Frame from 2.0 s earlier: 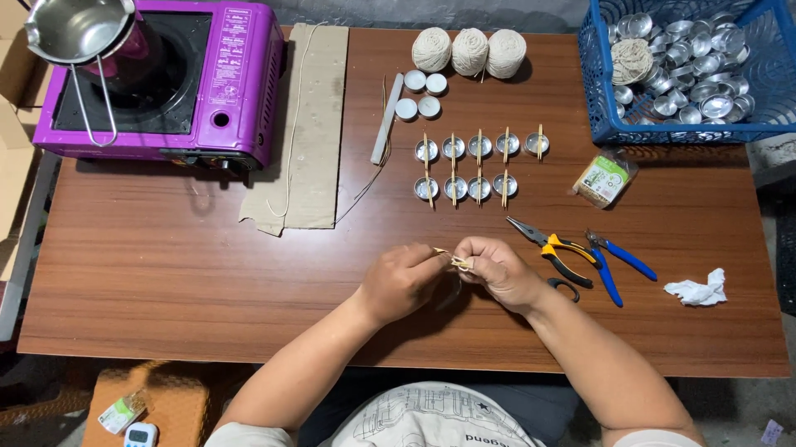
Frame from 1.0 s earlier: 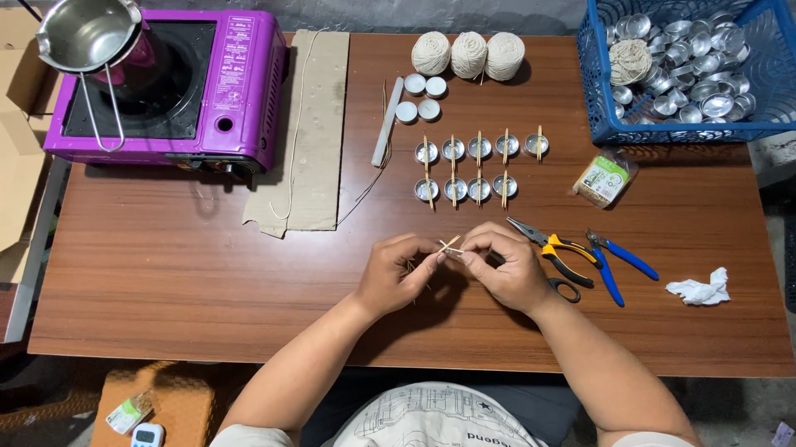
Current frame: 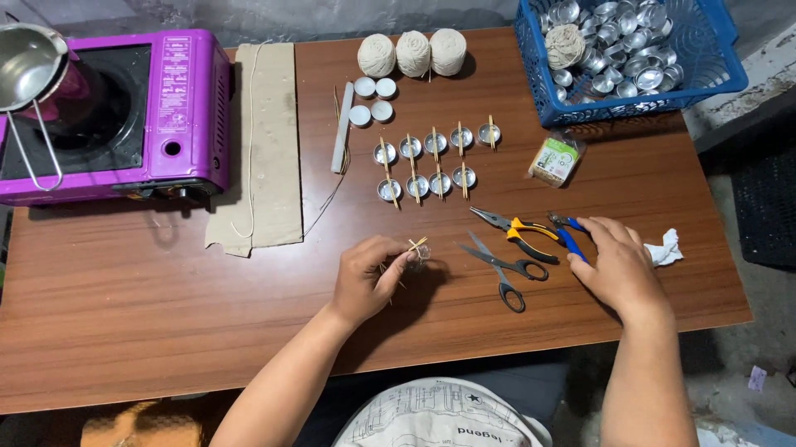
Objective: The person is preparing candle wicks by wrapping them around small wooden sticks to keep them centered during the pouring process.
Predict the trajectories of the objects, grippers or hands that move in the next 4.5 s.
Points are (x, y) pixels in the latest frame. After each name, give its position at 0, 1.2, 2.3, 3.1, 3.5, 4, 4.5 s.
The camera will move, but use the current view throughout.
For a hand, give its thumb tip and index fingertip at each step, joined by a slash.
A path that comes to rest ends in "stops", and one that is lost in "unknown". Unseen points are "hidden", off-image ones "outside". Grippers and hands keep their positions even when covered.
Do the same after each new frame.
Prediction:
black-handled scissors: (500, 264) (491, 309) (423, 313) (416, 305) (417, 302) (417, 296) (423, 292)
right hand: (573, 256)/(582, 219) (514, 323)/(492, 295) (472, 331)/(439, 327) (455, 317)/(432, 316) (452, 316)/(433, 318) (448, 307)/(431, 313) (445, 305)/(436, 310)

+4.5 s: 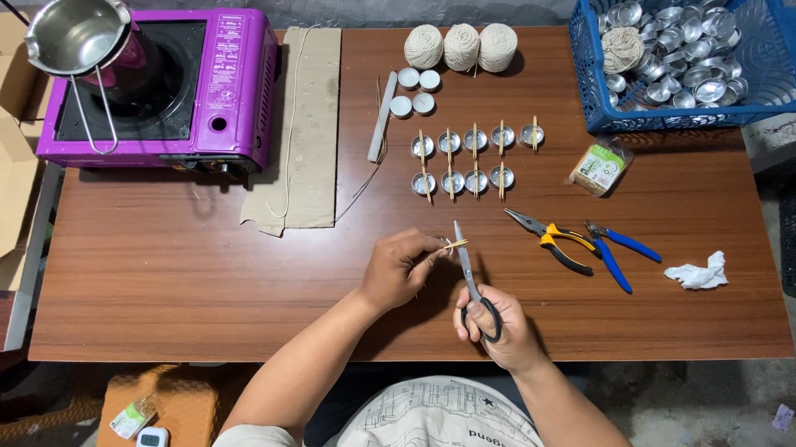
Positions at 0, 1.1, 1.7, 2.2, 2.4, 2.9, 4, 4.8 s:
black-handled scissors: (471, 286) (460, 292) (465, 291) (463, 291) (465, 292) (525, 270) (527, 294) (527, 294)
wooden stick holder with wick: (454, 245) (439, 231) (445, 238) (444, 239) (443, 238) (407, 211) (443, 241) (444, 241)
left hand: (443, 253)/(447, 249) (441, 248)/(443, 241) (445, 259)/(446, 249) (444, 258)/(444, 249) (444, 257)/(443, 249) (418, 223)/(410, 220) (446, 252)/(449, 242) (446, 258)/(450, 257)
right hand: (470, 304)/(460, 308) (466, 318)/(441, 314) (467, 314)/(447, 313) (460, 316)/(449, 317) (457, 314)/(450, 317) (533, 298)/(538, 285) (440, 229)/(438, 229) (445, 238)/(444, 241)

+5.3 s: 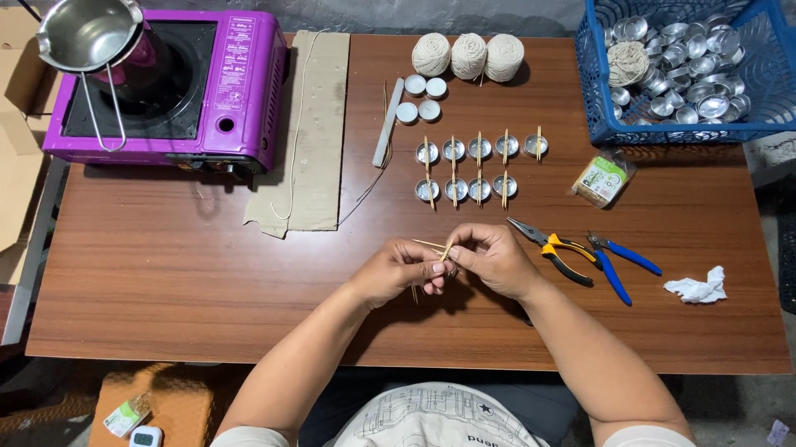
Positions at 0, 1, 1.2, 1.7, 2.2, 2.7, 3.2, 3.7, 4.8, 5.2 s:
wooden stick holder with wick: (446, 250) (443, 243) (445, 248) (443, 239) (442, 241) (446, 230) (440, 220) (439, 221) (434, 226) (436, 233)
aluminum tealight cup: hidden hidden hidden hidden hidden hidden hidden (658, 65) (533, 180) (532, 185)
left hand: (448, 267)/(450, 269) (445, 257)/(448, 253) (446, 258)/(448, 250) (440, 242)/(443, 233) (438, 243)/(440, 237) (437, 238)/(442, 231) (437, 233)/(437, 228) (436, 235)/(437, 229) (430, 235)/(433, 231) (439, 243)/(439, 236)
right hand: (446, 253)/(446, 255) (469, 234)/(459, 229) (452, 239)/(451, 234) (446, 233)/(446, 231) (446, 234)/(446, 236) (449, 225)/(449, 224) (685, 43)/(675, 44) (661, 60)/(670, 52) (532, 193)/(533, 188) (478, 239)/(473, 231)

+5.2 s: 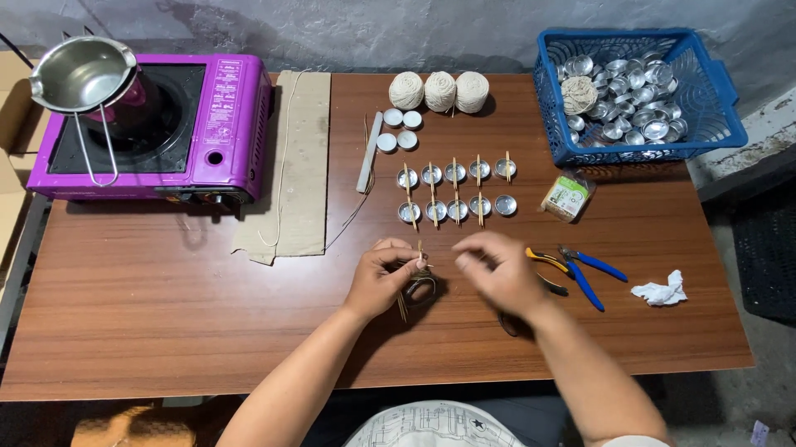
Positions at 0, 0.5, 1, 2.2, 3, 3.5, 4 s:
wooden stick holder with wick: (420, 253) (453, 236) (507, 204) stops
thin metal wire loop: (423, 288) (423, 288) (423, 288) (423, 288) (435, 283) (449, 280) (428, 265)
left hand: (423, 264)/(423, 257) (433, 276)/(427, 253) (430, 278)/(426, 269) (406, 257)/(405, 253) (429, 281)/(427, 270) (438, 287)/(437, 277) (418, 264)/(421, 262)
right hand: (459, 258)/(454, 250) (451, 253)/(450, 256) (508, 223)/(508, 234) (511, 219)/(521, 222) (462, 282)/(458, 280) (460, 280)/(461, 284) (465, 264)/(460, 262)

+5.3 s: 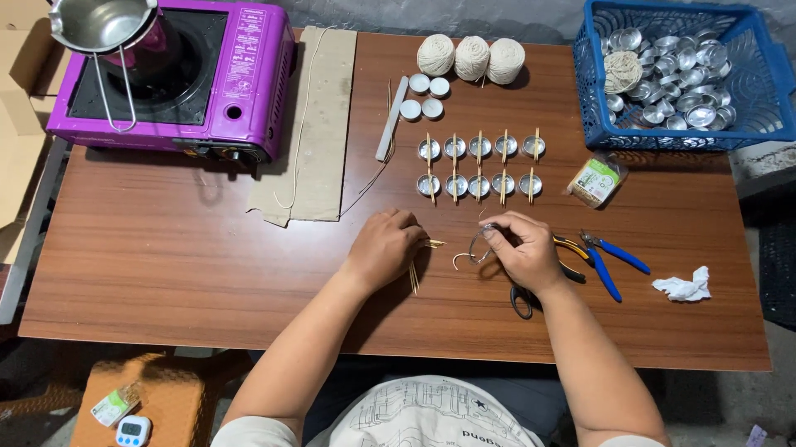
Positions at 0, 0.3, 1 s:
thin metal wire loop: (481, 243) (486, 240) (523, 239)
thin wooden stick: (434, 242) (428, 237) (428, 220)
left hand: (423, 243)/(422, 238) (413, 242)/(413, 234) (422, 228)/(431, 216)
right hand: (481, 234)/(475, 230) (489, 228)/(486, 220) (527, 231)/(529, 212)

